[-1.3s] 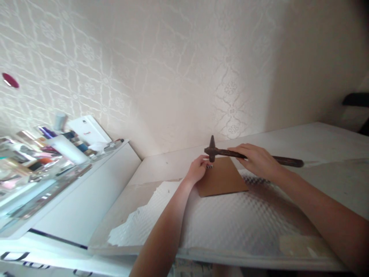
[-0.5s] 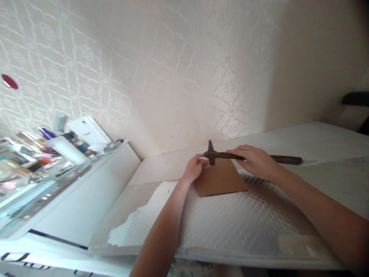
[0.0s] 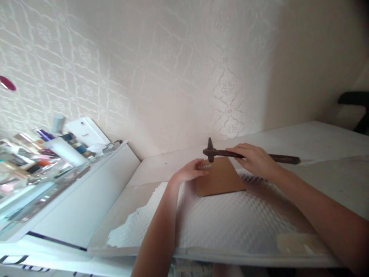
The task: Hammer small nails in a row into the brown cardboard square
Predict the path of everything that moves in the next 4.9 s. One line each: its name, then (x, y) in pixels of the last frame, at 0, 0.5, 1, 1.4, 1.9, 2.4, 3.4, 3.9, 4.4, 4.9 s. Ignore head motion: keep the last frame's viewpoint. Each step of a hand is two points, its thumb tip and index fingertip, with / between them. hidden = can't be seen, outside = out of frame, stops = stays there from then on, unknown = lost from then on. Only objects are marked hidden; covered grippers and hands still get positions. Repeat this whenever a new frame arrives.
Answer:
left hand: (208, 174)/(208, 162) (210, 183)/(210, 163) stops

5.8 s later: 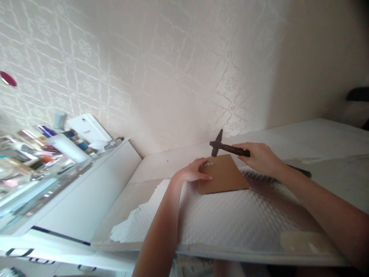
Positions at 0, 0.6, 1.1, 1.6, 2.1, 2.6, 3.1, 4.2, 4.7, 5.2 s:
hammer with dark wooden handle: (254, 155) (252, 157) (252, 153) (250, 155) (246, 157) (249, 154) (277, 154) (276, 159) stops
left hand: (212, 180)/(210, 160) (213, 180)/(212, 161) (213, 180)/(211, 161) (212, 180)/(210, 160) (212, 179)/(211, 163) (212, 180)/(211, 161) (213, 179)/(209, 161) (179, 158)/(173, 154) (177, 160)/(174, 160) (170, 165)/(172, 161)
right hand: (241, 155)/(229, 150) (239, 156)/(227, 152) (240, 153)/(228, 148) (237, 154)/(225, 151) (235, 157)/(222, 154) (238, 154)/(225, 148) (261, 147)/(260, 138) (226, 166)/(224, 152) (223, 172)/(221, 160) (224, 172)/(222, 160)

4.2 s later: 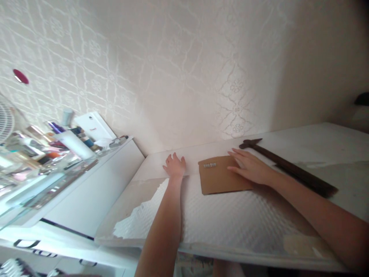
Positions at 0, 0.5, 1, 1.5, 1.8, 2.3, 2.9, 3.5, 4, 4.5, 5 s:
hammer with dark wooden handle: (280, 162) (280, 162) (280, 162) (280, 162) (280, 162) (280, 162) (280, 162) (285, 159) (257, 152) (257, 153) (255, 157)
small metal nail: hidden hidden (174, 160) (190, 153) (216, 159) (216, 162) stops
left hand: (182, 158)/(176, 153) (179, 159)/(177, 160) (173, 164)/(175, 161) (193, 151)/(195, 150) (216, 160)/(218, 159) (216, 162)/(219, 161) (216, 163)/(219, 162) (214, 161)/(219, 162) (213, 162)/(219, 162) stops
right hand: (229, 167)/(227, 153) (226, 173)/(224, 162) (226, 173)/(225, 161) (226, 174)/(224, 162) (226, 174)/(223, 163) (226, 174)/(223, 163) (245, 158)/(243, 148) (268, 151)/(262, 144) (249, 152)/(235, 145) (247, 153)/(234, 148) (245, 156)/(231, 151)

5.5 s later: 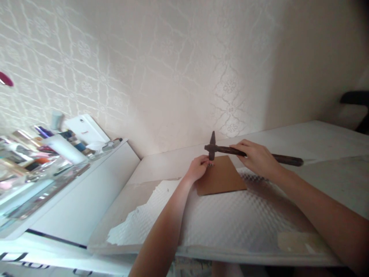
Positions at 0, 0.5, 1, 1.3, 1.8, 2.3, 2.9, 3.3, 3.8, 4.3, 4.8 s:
left hand: (208, 162)/(214, 163) (208, 162)/(214, 163) (207, 163)/(213, 164) (207, 163)/(213, 162) (208, 162)/(214, 161) (213, 173)/(213, 161) unknown

